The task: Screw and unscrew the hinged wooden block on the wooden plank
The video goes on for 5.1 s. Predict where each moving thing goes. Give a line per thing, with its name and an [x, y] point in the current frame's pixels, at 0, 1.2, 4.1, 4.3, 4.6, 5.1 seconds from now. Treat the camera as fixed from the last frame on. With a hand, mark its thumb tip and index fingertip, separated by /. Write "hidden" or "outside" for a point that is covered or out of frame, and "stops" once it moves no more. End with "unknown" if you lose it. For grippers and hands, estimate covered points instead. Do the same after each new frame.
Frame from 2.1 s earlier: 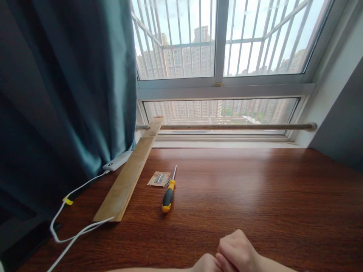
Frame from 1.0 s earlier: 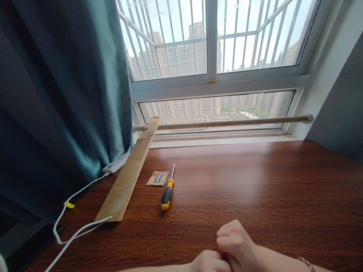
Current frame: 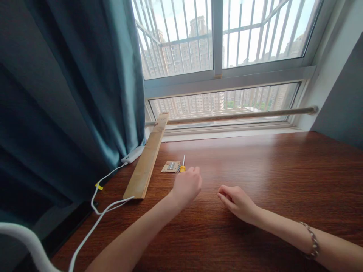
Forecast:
yellow and black screwdriver: [183, 168] [240, 166] [288, 172] stops
left hand: [198, 176]/[197, 177] [220, 188]/[214, 187] [176, 167]/[177, 171] [176, 168]/[177, 173] [178, 168]/[179, 173] [180, 169]/[180, 174]
right hand: [219, 195]/[223, 202] [235, 162]/[237, 167] unknown

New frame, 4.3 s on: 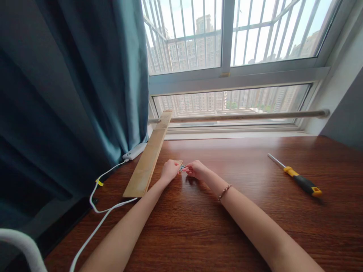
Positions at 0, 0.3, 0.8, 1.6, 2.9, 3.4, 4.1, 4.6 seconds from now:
bunch of small dark screws: [182, 168] [183, 168] [184, 168] [185, 169] [243, 181] [243, 172] [230, 170] [238, 171]
left hand: [179, 167]/[180, 172] [181, 167]/[181, 172] [183, 168]/[183, 174] [189, 166]/[185, 171] [225, 191]/[226, 186] stops
right hand: [183, 163]/[181, 166] [185, 170]/[185, 170] [186, 171]/[185, 171] [186, 170]/[183, 173] [243, 179]/[250, 183] [245, 174]/[249, 177] [229, 170]/[234, 171] [240, 171]/[240, 166]

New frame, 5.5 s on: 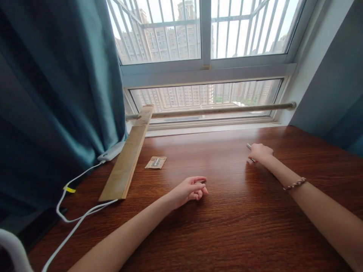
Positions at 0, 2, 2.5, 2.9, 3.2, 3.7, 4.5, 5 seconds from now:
long wooden plank: [130, 153] [130, 150] [181, 147] [220, 156] [226, 158] [226, 161] [221, 160] [224, 159]
small wooden block with metal hinge: [156, 162] [156, 162] [156, 162] [156, 162] [156, 162] [156, 162] [156, 164] [167, 163]
right hand: [249, 157]/[251, 153] [124, 180]/[127, 182] [192, 176]/[191, 175] [233, 193]/[229, 188] [237, 194]/[233, 188] [238, 195]/[233, 190] [203, 170]/[201, 161] [214, 165]/[219, 148]

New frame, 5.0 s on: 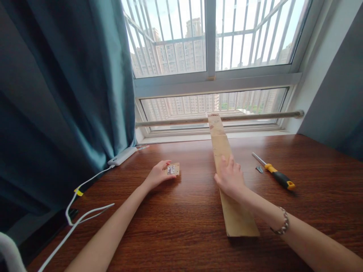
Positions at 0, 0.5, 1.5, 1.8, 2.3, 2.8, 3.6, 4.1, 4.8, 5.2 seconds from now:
small wooden block with metal hinge: [172, 169] [198, 172] [207, 148] [206, 151] stops
left hand: [176, 176]/[173, 163] [202, 182]/[197, 162] [211, 150]/[211, 149] [210, 152]/[209, 150] [214, 154]/[211, 153] [217, 155]/[214, 153] stops
right hand: [218, 173]/[223, 157] [205, 170]/[210, 162] [218, 144]/[217, 142] [221, 147]/[221, 153] [221, 162]/[216, 156] [221, 161]/[217, 155] [220, 162]/[216, 156] [221, 161]/[217, 154] [222, 160]/[219, 150] [261, 159]/[259, 159]

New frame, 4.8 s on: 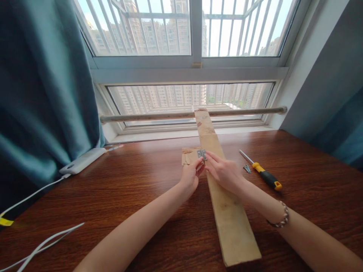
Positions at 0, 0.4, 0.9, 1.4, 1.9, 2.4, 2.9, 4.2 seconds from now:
yellow and black screwdriver: [263, 172] [263, 172] [263, 172] [263, 172] [263, 172] [263, 172] [264, 172] [246, 122]
single small screw: hidden hidden hidden [217, 142] [205, 150] stops
right hand: [209, 164]/[206, 153] [249, 159]/[248, 159] [249, 161]/[246, 160] [218, 139]/[217, 140] [207, 147]/[204, 147] [205, 149]/[204, 150] [252, 161]/[251, 158] [231, 125]/[229, 132]

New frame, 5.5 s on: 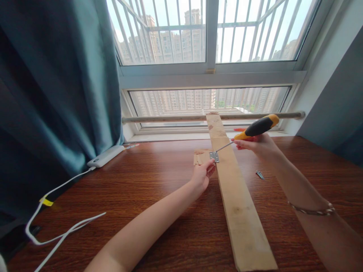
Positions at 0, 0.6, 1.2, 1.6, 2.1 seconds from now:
yellow and black screwdriver: [254, 131] [252, 134] [271, 143] [287, 183] [285, 182]
right hand: [234, 142]/[234, 133] [236, 145]/[233, 136] [247, 143]/[247, 136] [290, 173]/[270, 168] [286, 173]/[268, 171]

